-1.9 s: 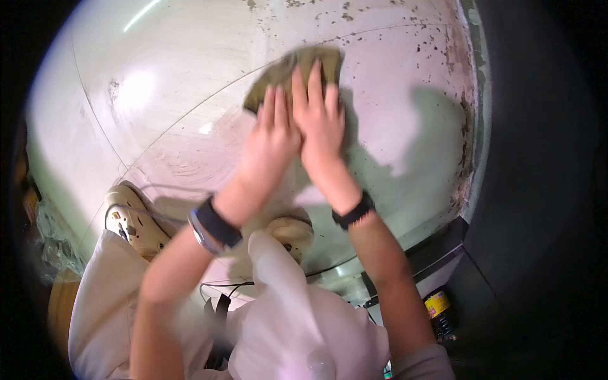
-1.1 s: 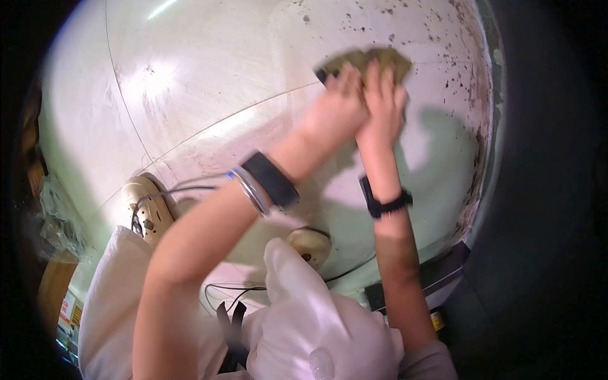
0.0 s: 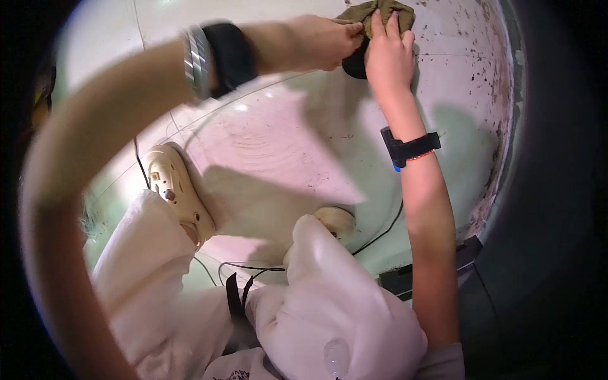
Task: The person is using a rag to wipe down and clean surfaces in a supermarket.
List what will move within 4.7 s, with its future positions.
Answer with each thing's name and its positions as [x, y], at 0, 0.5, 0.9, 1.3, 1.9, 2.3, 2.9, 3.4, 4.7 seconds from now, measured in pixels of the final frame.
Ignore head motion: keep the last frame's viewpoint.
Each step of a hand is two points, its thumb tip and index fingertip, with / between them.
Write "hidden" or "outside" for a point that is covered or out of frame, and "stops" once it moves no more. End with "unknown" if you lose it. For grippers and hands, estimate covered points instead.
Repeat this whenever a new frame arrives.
olive green rag with black trim: [376, 34] [386, 38] [386, 38] [383, 37] outside outside outside [360, 31] outside
left hand: [319, 63]/[346, 39] [270, 21]/[284, 16] [297, 40]/[316, 30] [344, 59]/[363, 32] outside outside outside [342, 53]/[345, 28] outside
right hand: [377, 41]/[379, 15] [439, 60]/[450, 27] [416, 75]/[416, 43] [373, 51]/[370, 19] outside outside outside [356, 33]/[350, 10] outside

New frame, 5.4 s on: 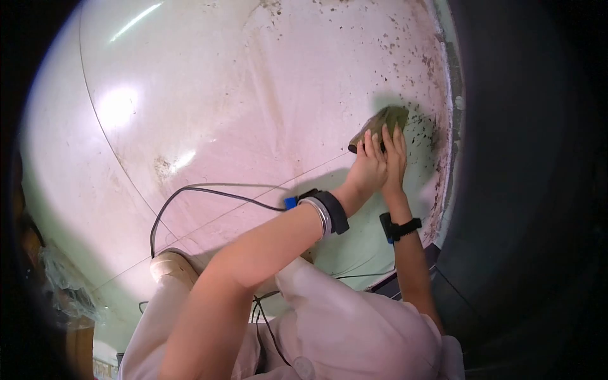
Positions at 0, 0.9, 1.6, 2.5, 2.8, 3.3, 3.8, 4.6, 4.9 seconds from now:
olive green rag with black trim: [380, 131] [363, 119] [340, 135] [373, 97] [372, 97] [363, 130] [361, 132] [365, 128] [370, 137]
left hand: [376, 162]/[375, 141] [355, 150]/[356, 130] [329, 166]/[331, 149] [363, 122]/[364, 106] [357, 124]/[361, 110] [337, 141]/[334, 135] [325, 124]/[321, 125] [351, 152]/[363, 137] [348, 156]/[358, 146]
right hand: [376, 143]/[386, 123] [360, 135]/[366, 114] [336, 147]/[341, 127] [371, 105]/[376, 87] [372, 112]/[376, 89] [368, 132]/[362, 110] [373, 133]/[370, 113] [391, 133]/[392, 133] [406, 144]/[408, 141]

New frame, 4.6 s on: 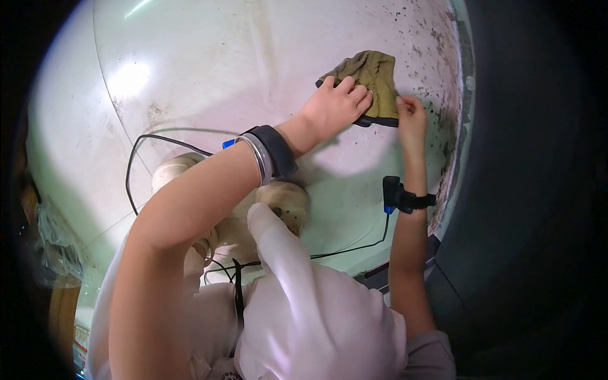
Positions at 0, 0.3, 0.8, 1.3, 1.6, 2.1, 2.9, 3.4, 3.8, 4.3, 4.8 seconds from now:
olive green rag with black trim: [365, 88] [370, 99] [380, 105] [400, 154] [429, 109] [403, 129] [408, 127] [422, 120] [425, 128] [404, 127] [434, 74]
left hand: [347, 109]/[361, 95] [343, 112]/[355, 103] [354, 116]/[369, 99] [381, 175]/[396, 150] [416, 124]/[428, 101] [387, 153]/[397, 125] [388, 149]/[400, 128] [394, 153]/[406, 132] [411, 141]/[420, 123] [381, 156]/[389, 133] [416, 86]/[422, 68]
right hand: [394, 99]/[395, 100] [410, 114]/[412, 112] [374, 98]/[393, 82] unknown

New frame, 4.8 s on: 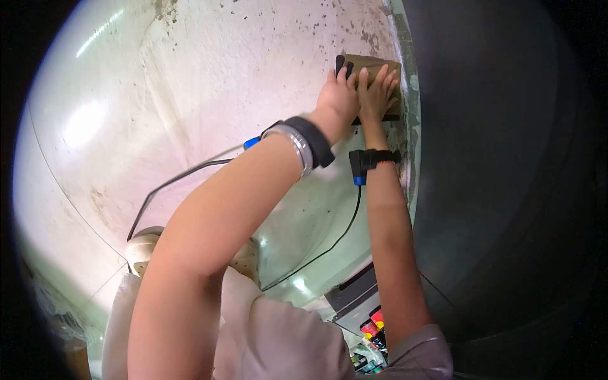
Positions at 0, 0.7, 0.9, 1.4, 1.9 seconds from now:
olive green rag with black trim: [368, 87] [354, 62] [353, 61] [342, 57] [318, 71]
left hand: [346, 108]/[352, 84] [337, 79]/[342, 54] [330, 91]/[334, 65] [323, 74]/[327, 43] [294, 126]/[291, 95]
right hand: [359, 73]/[386, 67] [347, 42]/[377, 36] [339, 51]/[369, 41] [332, 31]/[364, 21] [298, 76]/[332, 48]

